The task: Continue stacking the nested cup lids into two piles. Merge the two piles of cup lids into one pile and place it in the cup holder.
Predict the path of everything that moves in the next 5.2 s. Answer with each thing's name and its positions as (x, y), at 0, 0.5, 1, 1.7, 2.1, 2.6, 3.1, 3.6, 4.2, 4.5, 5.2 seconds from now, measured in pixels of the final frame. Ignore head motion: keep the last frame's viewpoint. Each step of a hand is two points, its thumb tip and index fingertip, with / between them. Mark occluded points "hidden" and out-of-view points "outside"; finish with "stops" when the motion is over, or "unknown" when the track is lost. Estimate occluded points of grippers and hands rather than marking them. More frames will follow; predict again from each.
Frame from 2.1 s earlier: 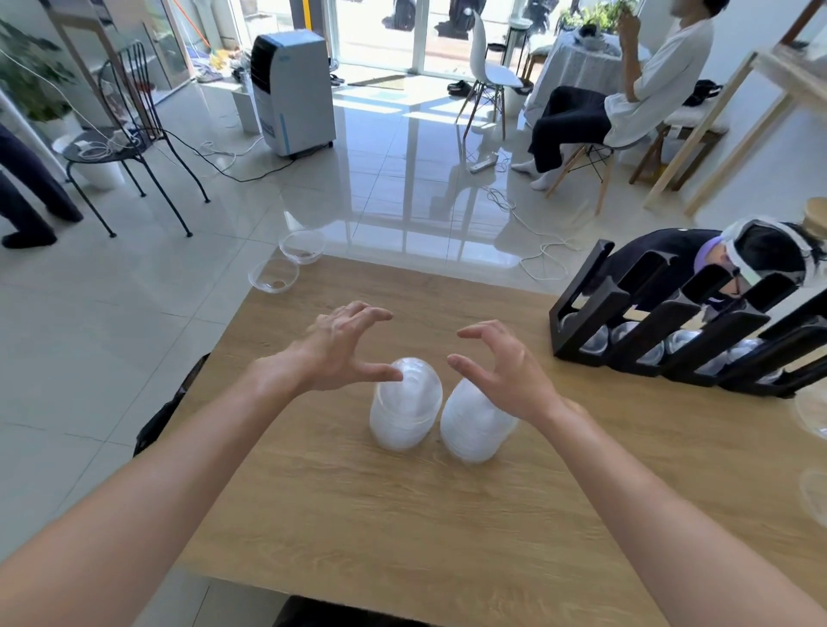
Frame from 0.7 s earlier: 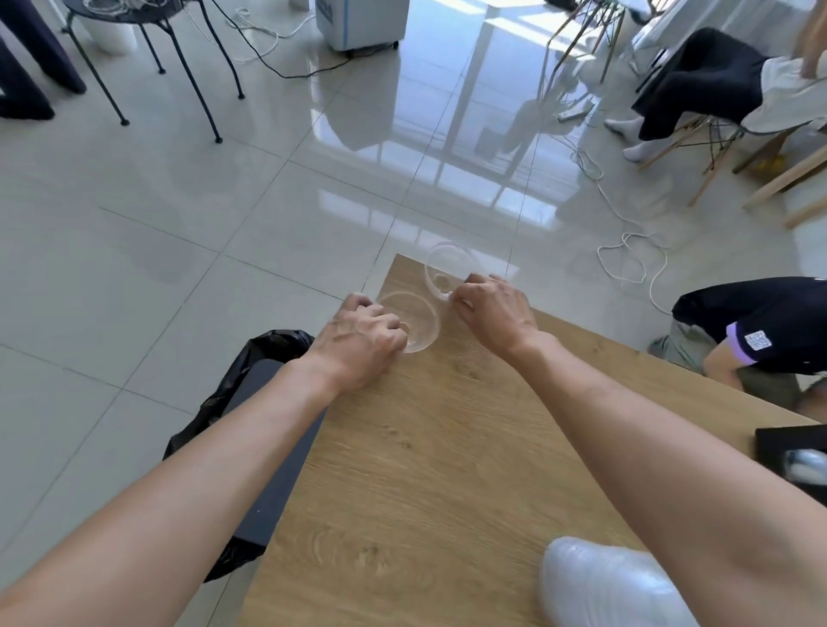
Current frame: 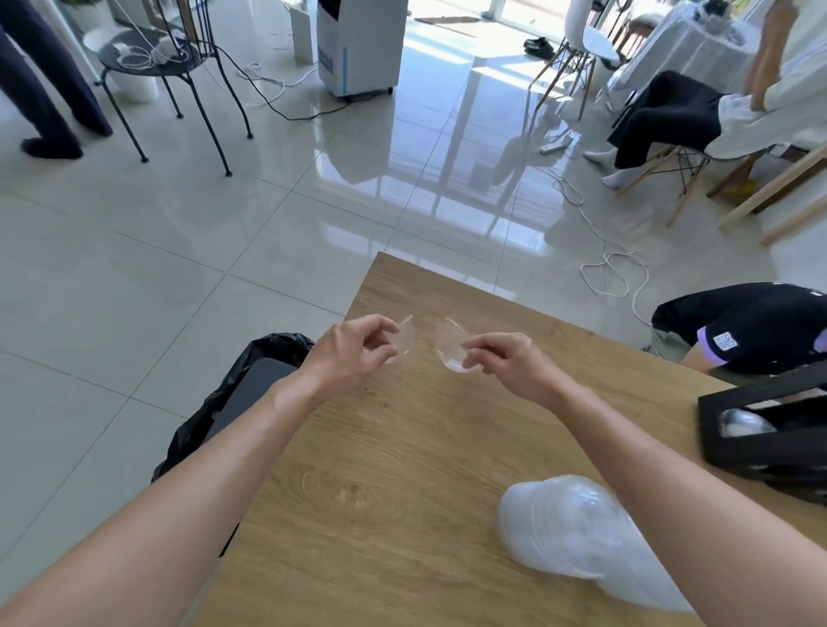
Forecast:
clear dome cup lid: (398, 339) (392, 405) (397, 410) (553, 459) (713, 586) (667, 596) (694, 618) hidden hidden hidden hidden
clear dome cup lid: (455, 345) (482, 396) (487, 397) (736, 471) outside outside outside hidden hidden hidden hidden
stack of nested clear lids: (646, 569) (646, 569) (646, 569) (646, 569) (646, 569) (646, 569) (646, 569) (646, 569) (646, 569) (660, 565) (651, 545)
left hand: (395, 347)/(397, 333) (369, 366)/(368, 360) (397, 438)/(416, 379) (525, 476)/(528, 387) (647, 571)/(647, 468) (609, 580)/(615, 489) (636, 599)/(626, 480) (694, 615)/(685, 515) (757, 613)/(726, 517) (773, 602)/(727, 519) (749, 588)/(695, 495)
right hand: (472, 353)/(462, 353) (506, 365)/(499, 377) (467, 412)/(474, 354) (655, 448)/(669, 377) (725, 554)/(740, 473) (684, 604)/(695, 513) (663, 608)/(683, 517) outside/(749, 527) outside/(693, 545) outside/(654, 533) (634, 610)/(651, 522)

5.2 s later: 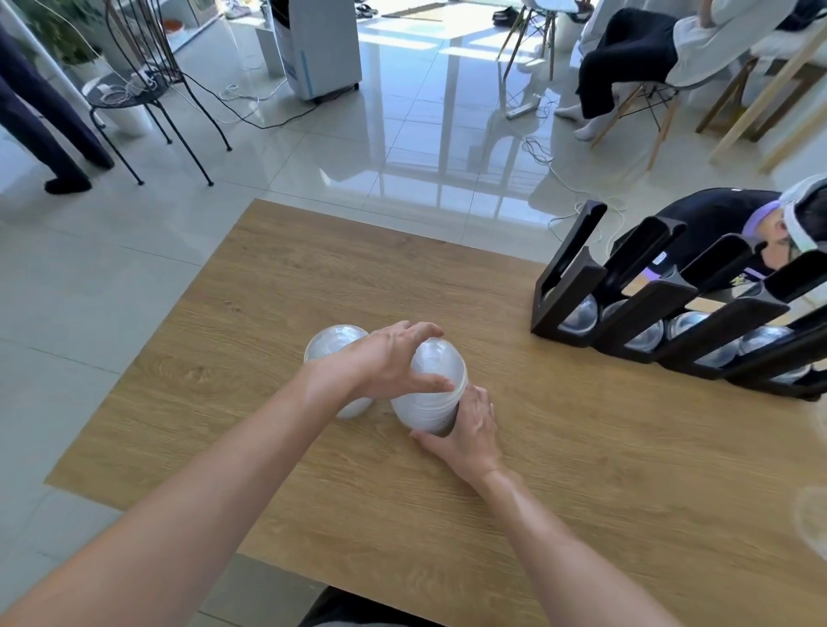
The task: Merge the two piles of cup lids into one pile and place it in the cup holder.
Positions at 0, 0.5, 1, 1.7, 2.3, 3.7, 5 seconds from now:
stack of nested clear lids: (429, 385) (446, 374) (561, 323) (687, 317) (656, 310) (782, 266) (774, 226)
left hand: (451, 383)/(440, 330) (472, 372)/(463, 314) (615, 322)/(593, 256) (784, 312)/(751, 236) (737, 311)/(696, 223) outside outside
right hand: (409, 436)/(453, 378) (420, 421)/(462, 375) (511, 374)/(574, 330) (597, 366)/(677, 321) (578, 366)/(655, 320) (739, 336)/(759, 319) (728, 284)/(736, 271)

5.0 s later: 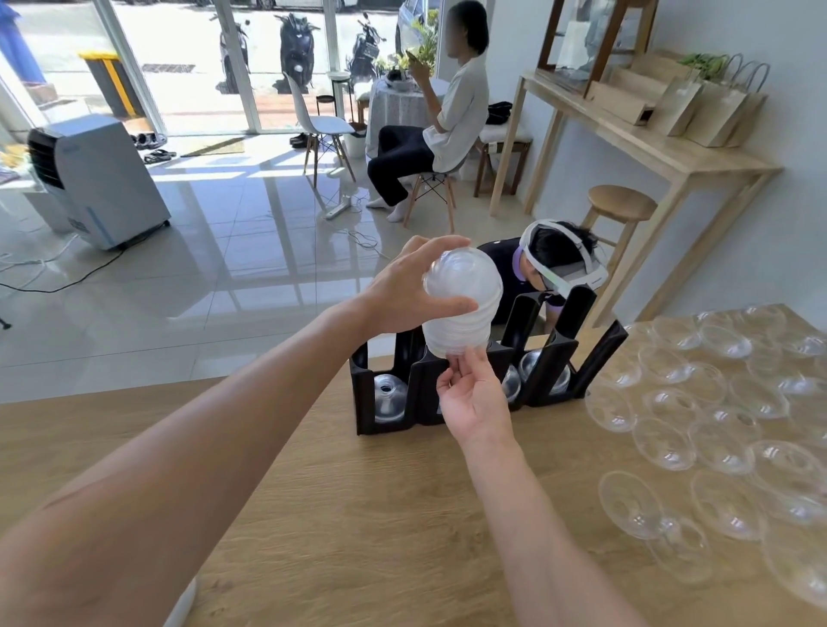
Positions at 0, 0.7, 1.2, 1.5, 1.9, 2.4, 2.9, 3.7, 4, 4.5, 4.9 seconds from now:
stack of nested clear lids: (460, 303) (456, 309) (456, 321) (455, 326) (459, 340) (457, 354) (455, 359) stops
left hand: (477, 303)/(471, 242) (474, 304)/(462, 253) (474, 316)/(456, 269) (475, 320)/(456, 275) (480, 330)/(456, 289) (478, 343)/(451, 306) (477, 352)/(449, 315) (472, 364)/(453, 321) (472, 364)/(462, 318) (468, 362)/(460, 318) (463, 365)/(454, 325)
right hand: (461, 349)/(465, 335) (461, 358)/(461, 349) (454, 368)/(455, 361) (452, 370)/(457, 366) (455, 388)/(464, 390) (450, 393)/(458, 393) (450, 398)/(462, 401) (456, 401)/(453, 402) (457, 390)/(453, 394) (446, 383)/(452, 382) (444, 385)/(451, 384)

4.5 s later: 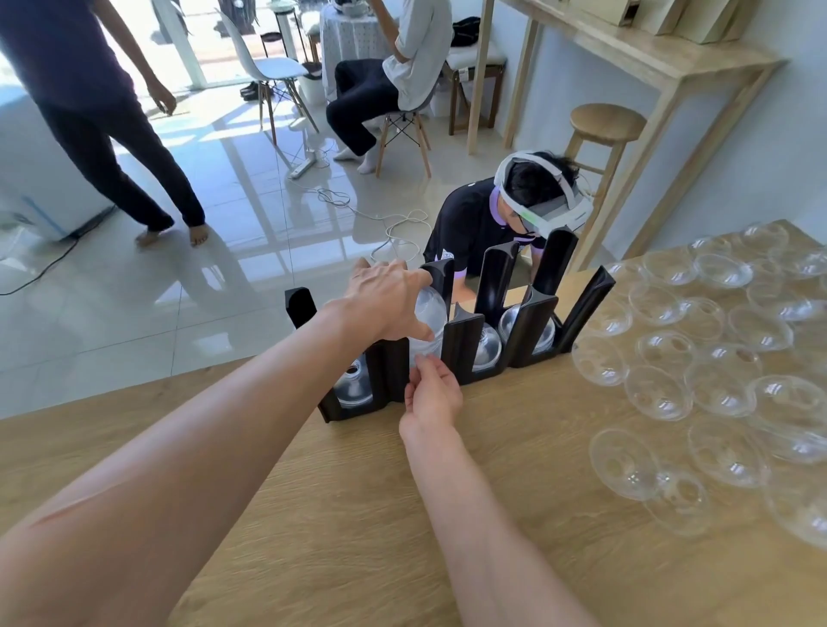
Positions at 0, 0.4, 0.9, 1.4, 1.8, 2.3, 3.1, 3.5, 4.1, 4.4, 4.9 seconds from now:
stack of nested clear lids: hidden hidden hidden hidden (128, 621) (128, 621) (134, 600) (138, 592) (123, 606) (113, 615) (145, 595)
left hand: (433, 336)/(422, 284) (428, 339)/(416, 294) (428, 337)/(420, 292) (421, 311)/(410, 281) (292, 338)/(296, 342) (131, 500)/(125, 510) outside/(4, 590) outside/(19, 585) outside/(6, 600) outside/(10, 615) outside/(35, 617)
right hand: (414, 360)/(421, 358) (413, 361)/(421, 359) (420, 382)/(423, 381) (428, 389)/(429, 385) (401, 417)/(397, 419) (239, 504)/(238, 506) outside/(111, 592) outside/(119, 577) outside/(102, 582) outside/(99, 568) outside/(94, 578)

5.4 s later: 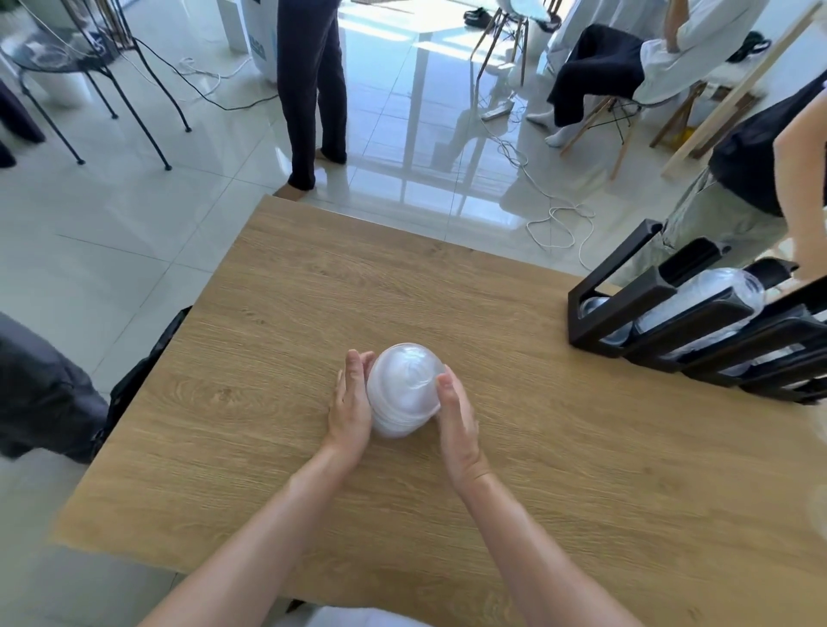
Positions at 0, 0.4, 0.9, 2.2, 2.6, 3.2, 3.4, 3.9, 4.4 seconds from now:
stack of nested clear lids: (403, 389) (407, 390) (420, 392) (713, 279) (757, 229) (717, 236) (705, 242) (688, 247) (677, 256)
left hand: (352, 352)/(379, 354) (386, 363)/(395, 368) (407, 372)/(402, 375) (810, 229)/(720, 248) outside/(789, 197) (809, 168)/(739, 202) (800, 175)/(731, 213) (776, 178)/(692, 228) (739, 194)/(671, 227)
right hand: (438, 373)/(434, 361) (437, 372)/(418, 375) (453, 370)/(431, 376) outside/(779, 274) outside outside/(772, 223) outside/(750, 234) (810, 196)/(747, 231) (783, 204)/(744, 234)

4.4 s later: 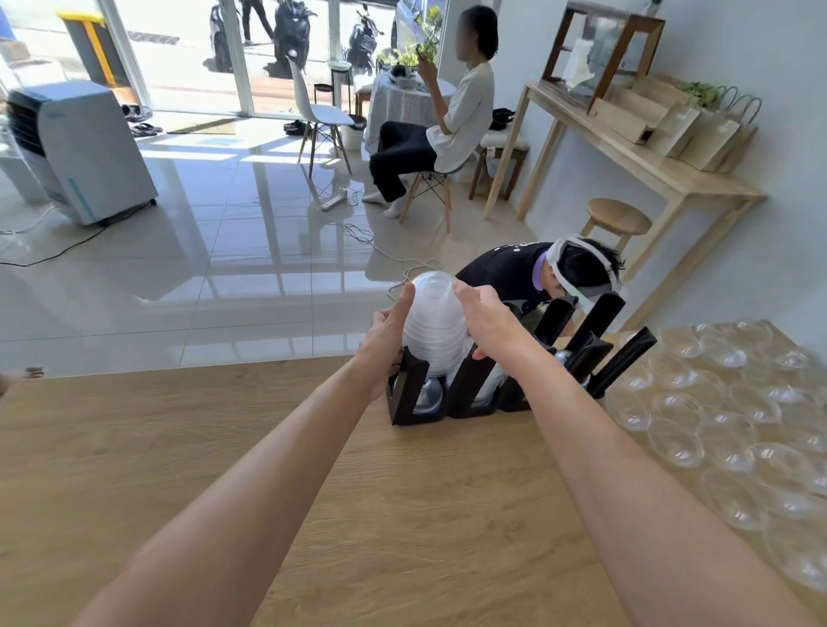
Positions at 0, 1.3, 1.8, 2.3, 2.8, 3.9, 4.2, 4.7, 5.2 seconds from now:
stack of nested clear lids: (434, 324) (430, 348) (431, 352) (433, 354) (433, 358) (430, 369) stops
left hand: (415, 284)/(407, 309) (396, 327)/(399, 338) (404, 339)/(398, 332) (407, 342)/(409, 344) (402, 344)/(397, 342) (399, 353)/(400, 356) (398, 353)/(402, 353) (405, 357)/(405, 354) (398, 350)/(405, 353)
right hand: (457, 279)/(459, 300) (427, 334)/(455, 308) (427, 333)/(451, 303) (436, 345)/(440, 299) (437, 345)/(434, 301) (432, 375)/(438, 330) (430, 363)/(439, 323) (430, 362)/(440, 325) (427, 373)/(428, 325)

